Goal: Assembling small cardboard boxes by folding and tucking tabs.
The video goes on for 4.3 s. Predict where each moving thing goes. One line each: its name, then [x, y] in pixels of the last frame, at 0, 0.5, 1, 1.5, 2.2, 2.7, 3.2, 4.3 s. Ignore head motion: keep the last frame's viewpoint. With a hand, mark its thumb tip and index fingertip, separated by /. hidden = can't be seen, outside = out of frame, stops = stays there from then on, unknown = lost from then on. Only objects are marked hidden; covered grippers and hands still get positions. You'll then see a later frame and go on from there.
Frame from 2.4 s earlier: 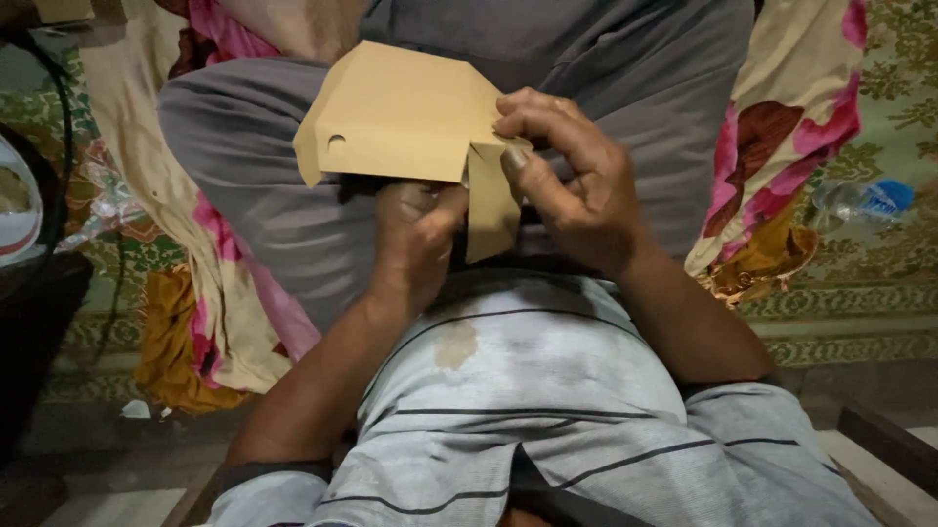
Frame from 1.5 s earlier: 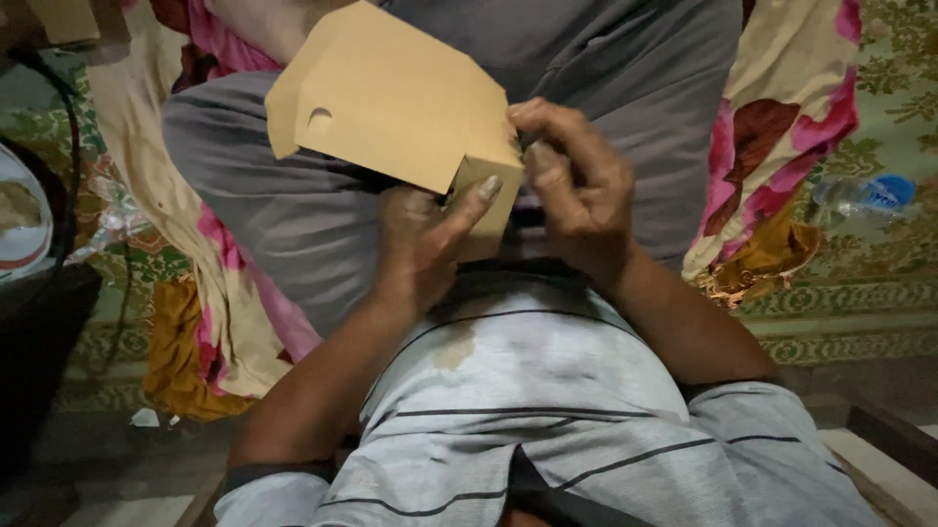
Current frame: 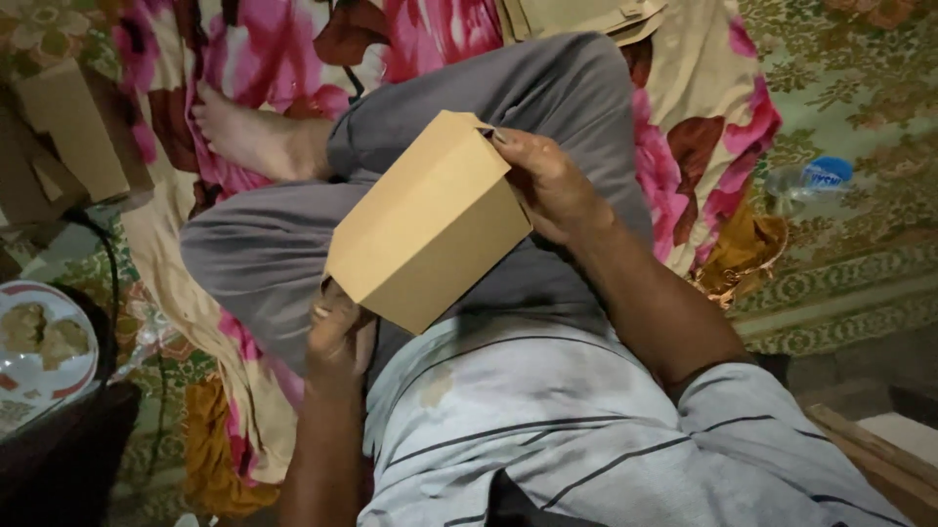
tan cardboard box with locking tabs: [425, 222] [437, 168] [430, 167] [416, 177] [383, 193] [360, 177] [336, 187] [400, 179]
left hand: [345, 302]/[357, 261] [367, 246]/[361, 229] [383, 251]/[365, 229] [367, 252]/[357, 233] [383, 270]/[346, 206] [383, 222]/[372, 206] [358, 227]/[356, 225] [407, 218]/[414, 222]
right hand: [505, 131]/[478, 147] [470, 164]/[473, 172] [457, 195]/[459, 224] [440, 241]/[429, 243] [428, 230]/[379, 214] [411, 218]/[374, 185] [396, 164]/[362, 92] [435, 240]/[428, 232]

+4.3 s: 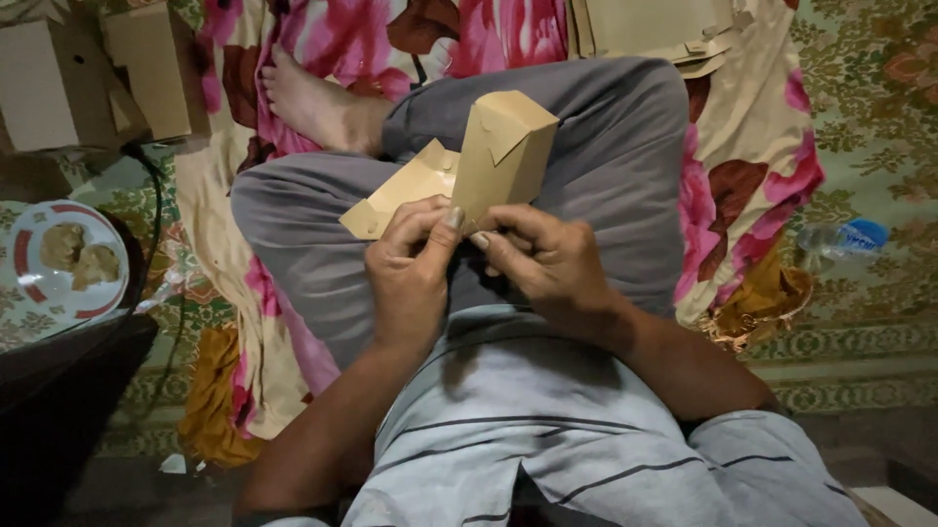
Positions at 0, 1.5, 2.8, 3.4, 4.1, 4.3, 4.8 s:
left hand: [461, 211]/[465, 217] [443, 244]/[442, 269] [477, 222]/[476, 234] [472, 223]/[464, 236] stops
right hand: [483, 237]/[476, 229] [502, 236]/[500, 245] [510, 237]/[519, 243] [518, 235]/[523, 247] [510, 231]/[517, 225] [516, 225]/[522, 226] [498, 252]/[502, 239]

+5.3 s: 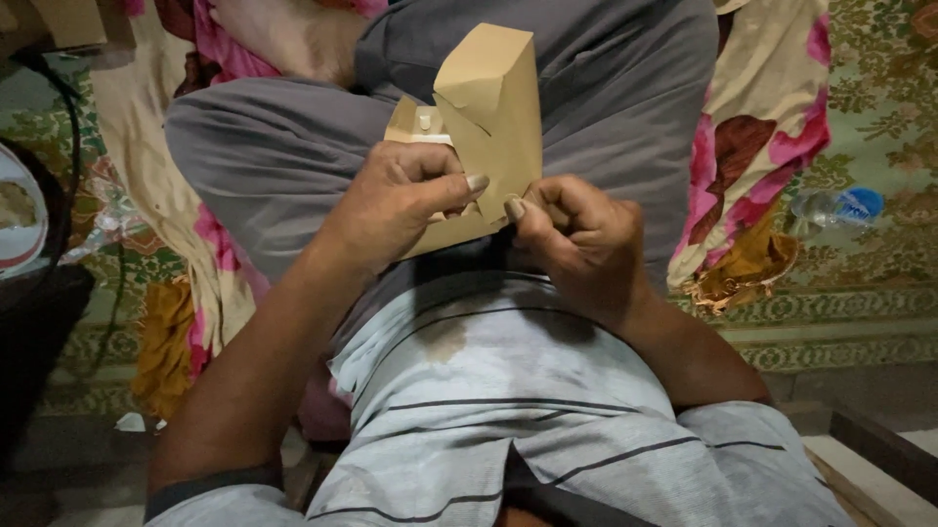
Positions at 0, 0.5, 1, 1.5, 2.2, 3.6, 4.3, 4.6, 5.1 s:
left hand: [480, 193]/[467, 207] [481, 203]/[471, 213] [484, 203]/[475, 214] [488, 204]/[477, 216] [489, 205]/[479, 217] [477, 184]/[487, 176] [480, 209]/[486, 207] [470, 205]/[466, 216] [479, 210]/[504, 200]
right hand: [515, 206]/[518, 217] [525, 197]/[527, 208] [530, 194]/[529, 202] [535, 191]/[532, 203] [525, 192]/[531, 188] [531, 189]/[554, 157] [525, 193]/[547, 161] [534, 181]/[542, 167] [556, 187]/[573, 118]

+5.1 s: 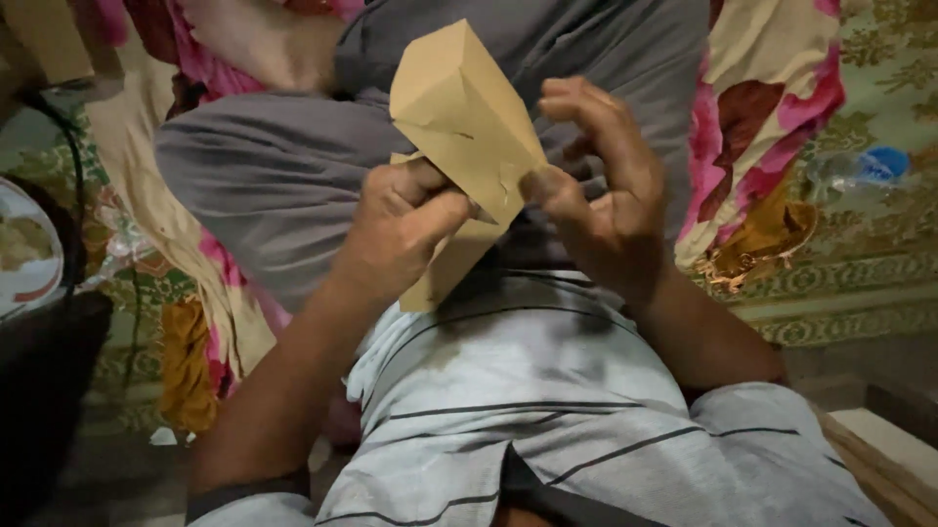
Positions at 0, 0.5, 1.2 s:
left hand: [462, 212]/[487, 199] [460, 204]/[474, 206] [441, 194]/[458, 193]
right hand: [533, 182]/[545, 109] [490, 164]/[492, 115] [516, 149]/[507, 114]

